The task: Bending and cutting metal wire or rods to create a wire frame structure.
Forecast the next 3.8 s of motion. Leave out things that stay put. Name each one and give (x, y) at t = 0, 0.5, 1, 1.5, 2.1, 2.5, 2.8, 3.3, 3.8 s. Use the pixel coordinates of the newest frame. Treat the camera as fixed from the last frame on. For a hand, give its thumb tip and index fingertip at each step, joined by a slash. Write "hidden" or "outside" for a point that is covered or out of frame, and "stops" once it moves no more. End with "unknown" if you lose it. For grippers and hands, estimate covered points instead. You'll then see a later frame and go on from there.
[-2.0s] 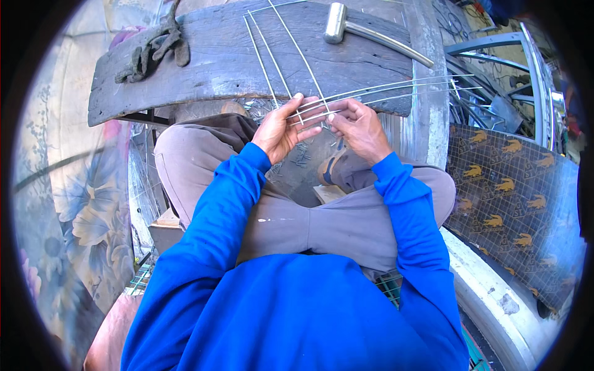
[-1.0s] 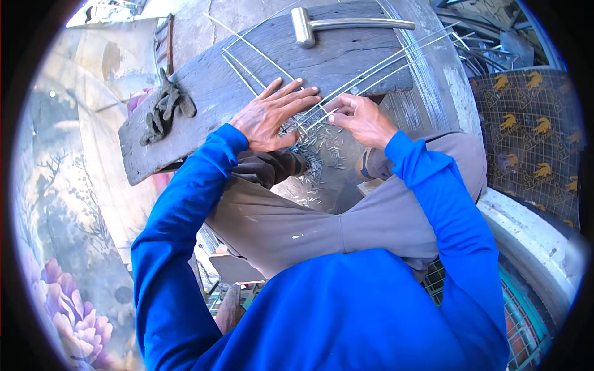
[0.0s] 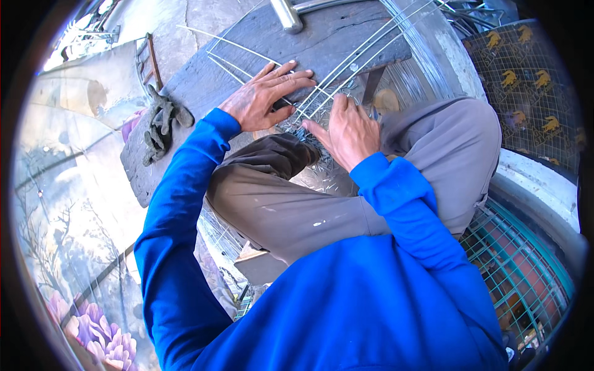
metal wire frame of crossed rods: (316, 92) (318, 91) (316, 93) (317, 95) (316, 96) (317, 95) (328, 88) (351, 80) (350, 80)
right hand: (306, 124)/(340, 107) (312, 124)/(339, 108) (312, 125)/(337, 114) (312, 128)/(336, 112) (310, 137)/(343, 101) (296, 137)/(330, 93) (314, 128)/(342, 84) (354, 103)/(371, 69) (349, 104)/(365, 87)

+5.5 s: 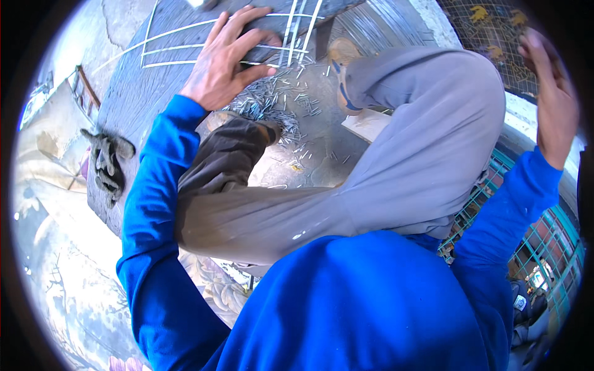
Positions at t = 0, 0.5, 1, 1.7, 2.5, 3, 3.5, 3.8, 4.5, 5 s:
metal wire frame of crossed rods: (291, 45) (298, 49) (305, 53) (302, 32) (299, 38) (296, 34) (299, 33) (296, 30) (294, 32) (299, 31)
left hand: (267, 72)/(271, 39) (268, 67)/(273, 36) (292, 91)/(294, 65) (282, 78)/(286, 51) (278, 82)/(281, 54) (276, 80)/(278, 50) (276, 80)/(279, 47) (275, 78)/(276, 44) (274, 78)/(269, 50) (120, 82)/(120, 87)
right hand: (529, 39)/(526, 29) (516, 104)/(514, 91) (501, 90)/(500, 92) (390, 29)/(393, 23) (300, 84)/(312, 55) (297, 84)/(313, 55) (297, 78)/(315, 47) stops

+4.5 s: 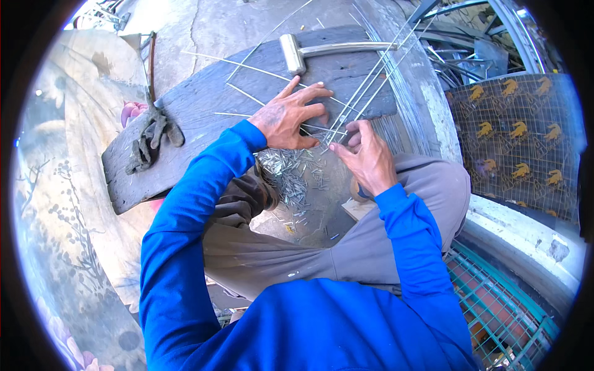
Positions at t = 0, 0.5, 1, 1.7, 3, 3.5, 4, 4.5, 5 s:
yellow and black cutting pliers: outside outside outside outside hidden hidden outside (370, 196) (378, 218)
left hand: (314, 141)/(321, 119) (196, 72)/(192, 76) (210, 82)/(207, 92) (220, 90)/(217, 95) (221, 78)/(217, 83) (205, 82)/(204, 94) (178, 55)/(175, 57) (368, 243)/(382, 188) (335, 222)/(357, 186)
right hand: (334, 148)/(351, 128) outside outside outside outside unknown

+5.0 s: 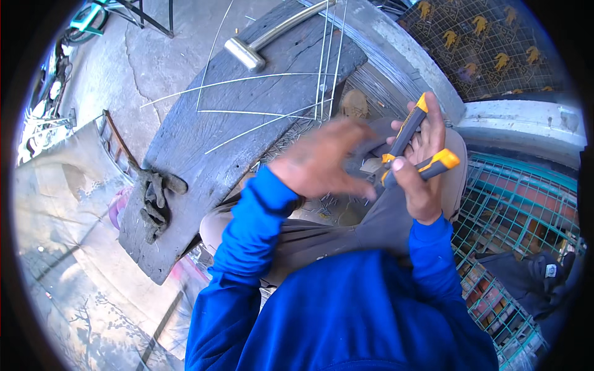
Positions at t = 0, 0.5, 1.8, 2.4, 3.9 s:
yellow and black cutting pliers: (410, 153) (355, 110) (336, 120) stops
left hand: (366, 183)/(368, 138) (283, 124)/(288, 106) (303, 127)/(312, 102) (305, 124)/(323, 91) (305, 126)/(311, 103)
right hand: (396, 157)/(431, 97) (342, 102)/(348, 88) (320, 126)/(326, 105) stops

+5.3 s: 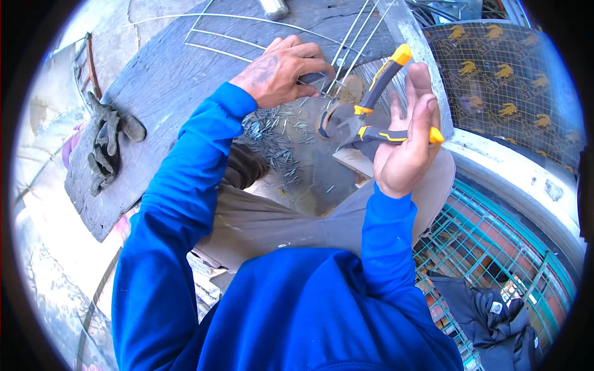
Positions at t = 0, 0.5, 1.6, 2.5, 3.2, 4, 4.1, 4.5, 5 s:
yellow and black cutting pliers: (376, 113) (400, 65) (394, 63) (359, 103) (369, 100) (366, 76) (367, 72) (375, 67) outside
right hand: (429, 99)/(426, 66) (471, 53)/(437, 25) (462, 45)/(440, 17) (349, 140)/(351, 98) (348, 129)/(357, 130) (365, 86)/(340, 74) (374, 79)/(358, 48) (406, 47)/(398, 28) outside

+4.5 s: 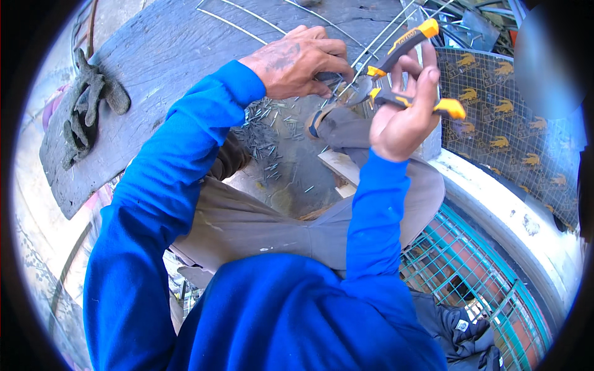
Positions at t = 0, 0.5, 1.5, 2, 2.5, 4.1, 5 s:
yellow and black cutting pliers: (394, 81) outside (435, 52) (440, 88) (401, 104) (376, 106) (378, 107)
right hand: (435, 71)/(426, 48) outside outside (499, 77)/(501, 59) (419, 112)/(488, 95) (391, 146)/(378, 71) (390, 183)/(382, 107)

